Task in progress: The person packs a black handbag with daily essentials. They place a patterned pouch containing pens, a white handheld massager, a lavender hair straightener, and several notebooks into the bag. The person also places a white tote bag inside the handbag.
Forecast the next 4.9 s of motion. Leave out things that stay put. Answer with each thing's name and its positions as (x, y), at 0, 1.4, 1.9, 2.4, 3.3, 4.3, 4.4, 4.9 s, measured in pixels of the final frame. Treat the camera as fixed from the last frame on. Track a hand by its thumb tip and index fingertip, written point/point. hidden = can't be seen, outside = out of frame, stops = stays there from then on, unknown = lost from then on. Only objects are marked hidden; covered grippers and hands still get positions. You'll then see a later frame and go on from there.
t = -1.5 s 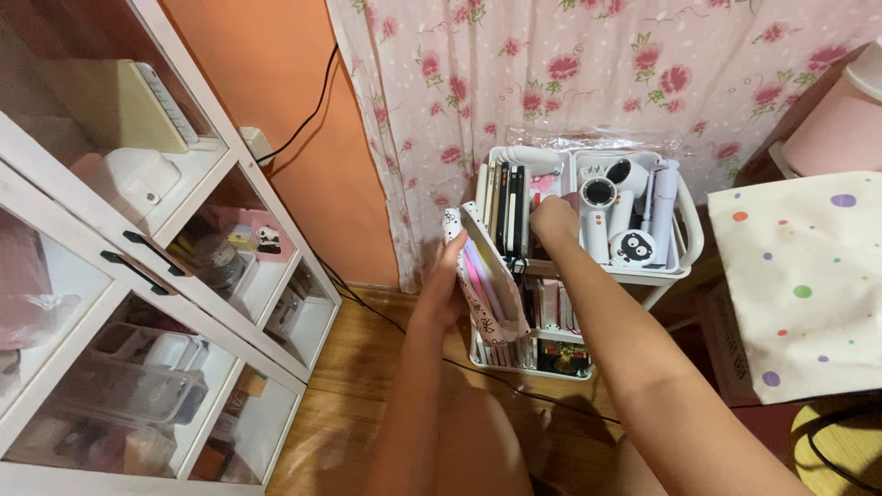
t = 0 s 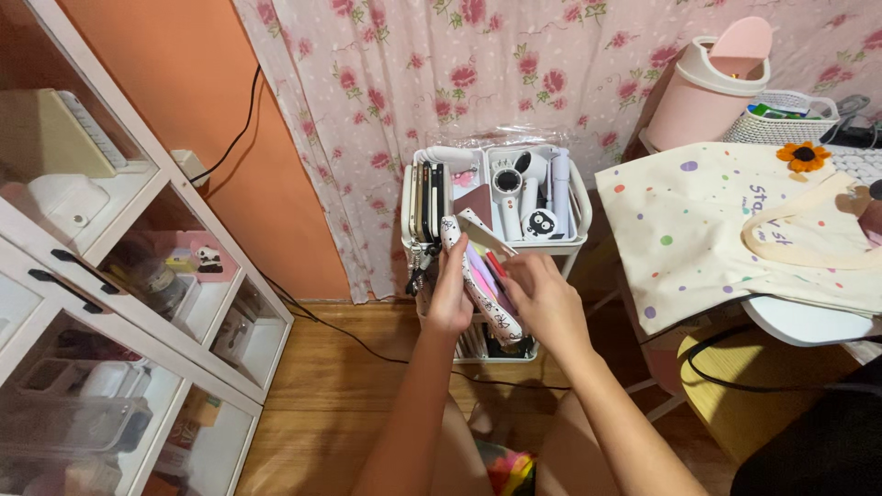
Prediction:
white patterned zip pouch: (482, 280) (496, 324) (502, 321) (506, 311) (525, 311) (512, 277) (504, 270) (471, 253)
red pen: (496, 266) (494, 328) (502, 327) (515, 314) (537, 308) hidden hidden hidden
left hand: (459, 238)/(465, 235) (495, 259)/(535, 291) (502, 260)/(533, 286) (505, 251)/(529, 259) (495, 250)/(512, 252) (499, 252)/(522, 259) (488, 244)/(516, 245) (450, 241)/(475, 235)
right hand: (505, 283)/(511, 267) (532, 235)/(516, 255) (548, 223)/(536, 224) (555, 219)/(542, 219) (548, 231)/(534, 230) (549, 247)/(540, 244) (546, 259)/(537, 259) (542, 299)/(532, 300)

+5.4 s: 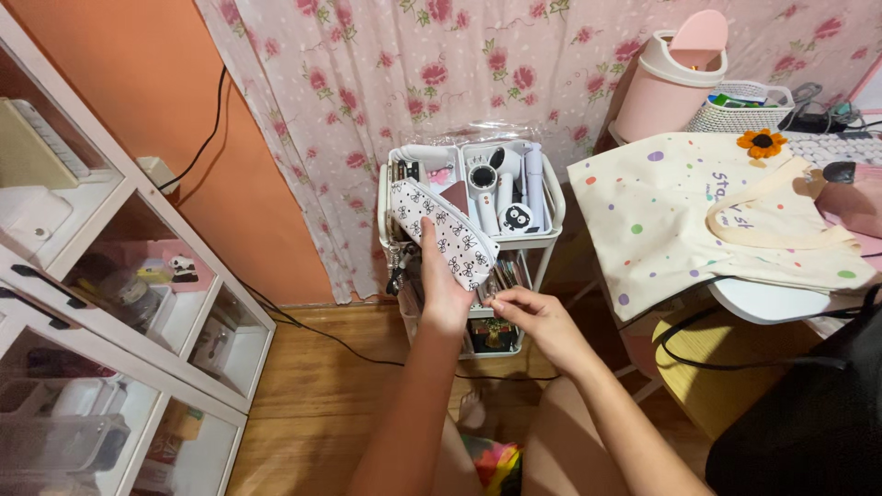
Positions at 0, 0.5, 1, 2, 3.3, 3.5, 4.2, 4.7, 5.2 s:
white patterned zip pouch: (445, 234) (535, 236) (707, 259) outside outside outside outside outside outside
left hand: (423, 221)/(448, 210) (500, 215)/(512, 214) (672, 242)/(604, 211) outside (872, 405)/outside (852, 424)/(857, 428) outside/(871, 464) outside outside
right hand: (500, 304)/(490, 304) (548, 298)/(558, 252) (651, 327)/(700, 264) outside outside outside outside outside outside

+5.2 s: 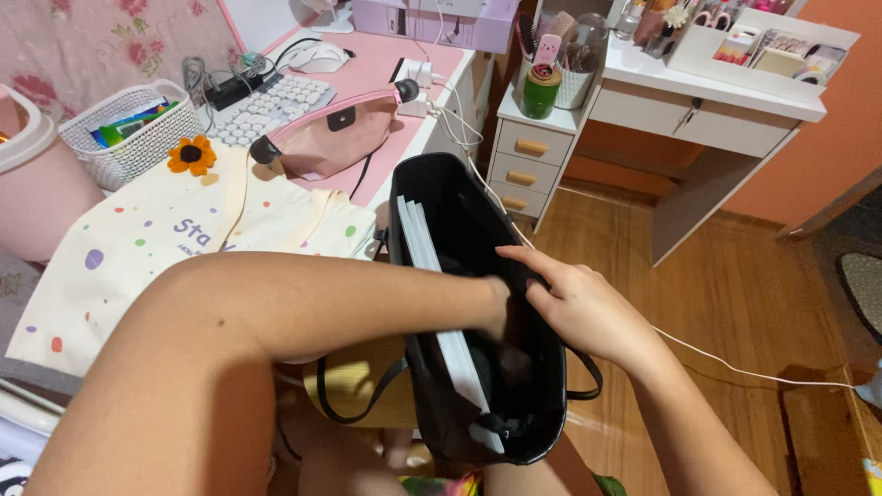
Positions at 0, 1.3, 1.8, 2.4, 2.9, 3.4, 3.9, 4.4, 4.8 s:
left hand: (516, 345)/(529, 343) (493, 353)/(488, 347) (430, 299)/(427, 290) (192, 426)/(216, 459) outside outside outside outside outside
right hand: (531, 289)/(503, 249) (535, 280)/(516, 242) (509, 276)/(509, 268) (263, 472)/(294, 467) outside (65, 421)/(54, 432) (74, 385)/(67, 395) (93, 384)/(83, 392) (88, 401)/(80, 412)

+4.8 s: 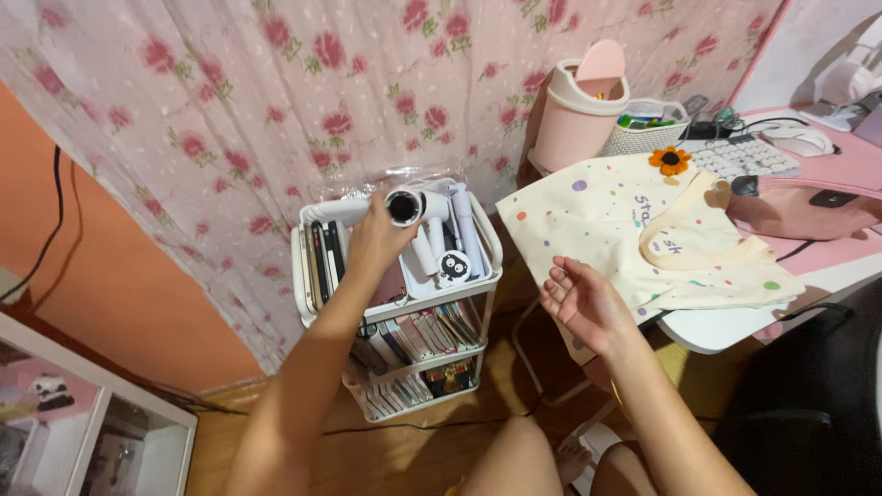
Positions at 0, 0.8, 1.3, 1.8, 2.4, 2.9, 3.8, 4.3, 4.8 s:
white handheld massager with black round face: (412, 225) (628, 276) outside outside outside outside outside outside hidden
left hand: (420, 221)/(384, 193) (602, 263)/(565, 227) (864, 330)/(824, 260) outside (858, 385)/(849, 367) (867, 371)/(875, 327) outside outside (865, 303)/(806, 336)
right hand: (570, 261)/(559, 263) (669, 343)/(691, 297) outside outside outside outside outside outside outside

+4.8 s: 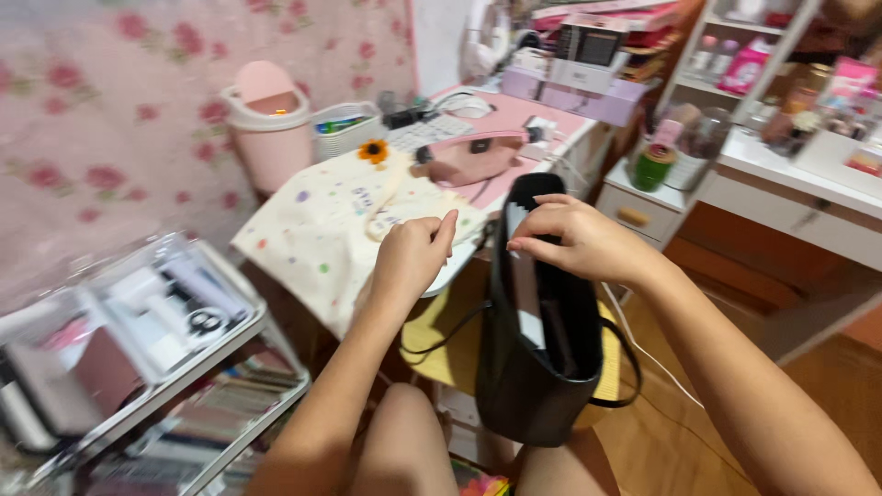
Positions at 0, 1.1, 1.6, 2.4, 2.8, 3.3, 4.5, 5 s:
lavender hair straightener: (204, 285) (204, 285) (195, 282) (189, 280) (210, 278) (217, 345) (379, 277) (427, 272)
left hand: (454, 216)/(445, 254) (49, 369)/(52, 360) (2, 392)/(6, 385) (97, 384)/(106, 374) (146, 374)/(142, 362) (168, 340)/(207, 316) (344, 269)/(341, 247) (376, 263)/(335, 229)
right hand: (517, 250)/(517, 248) (242, 299)/(245, 292) (229, 295)/(234, 293) (202, 304)/(220, 290) (201, 289)/(237, 298) (240, 332)/(228, 357) (423, 286)/(399, 298) (491, 276)/(461, 279)

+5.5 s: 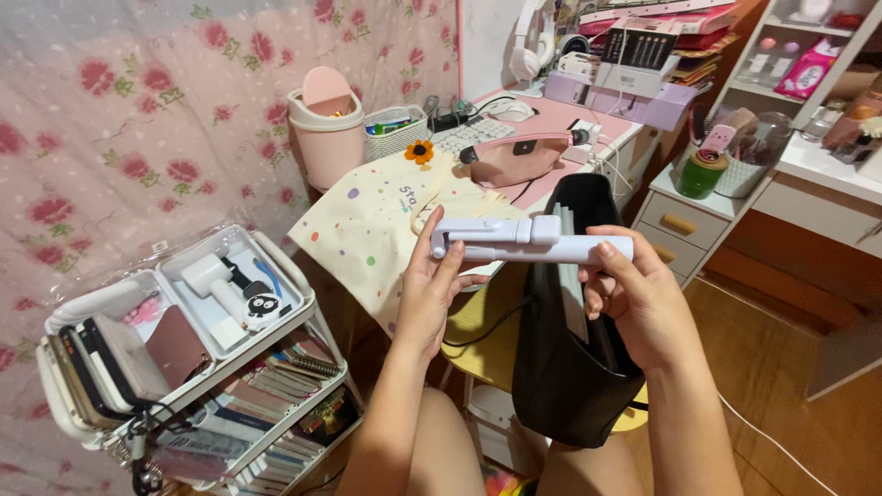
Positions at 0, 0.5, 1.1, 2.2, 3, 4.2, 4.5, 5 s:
lavender hair straightener: (531, 241) (560, 252) (585, 247) (646, 201) (599, 243) hidden hidden hidden
left hand: (459, 245)/(442, 207) (484, 239)/(487, 231) (510, 245)/(495, 217) (582, 257)/(574, 226) (559, 252)/(541, 230) (558, 256)/(542, 238) (562, 255)/(543, 237) (566, 255)/(540, 245)
right hand: (607, 246)/(592, 236) (630, 273)/(622, 254) (660, 259)/(660, 230) (670, 187)/(682, 166) (609, 228)/(600, 216) (567, 246)/(568, 244) (564, 250)/(565, 247) (577, 236)/(575, 231)

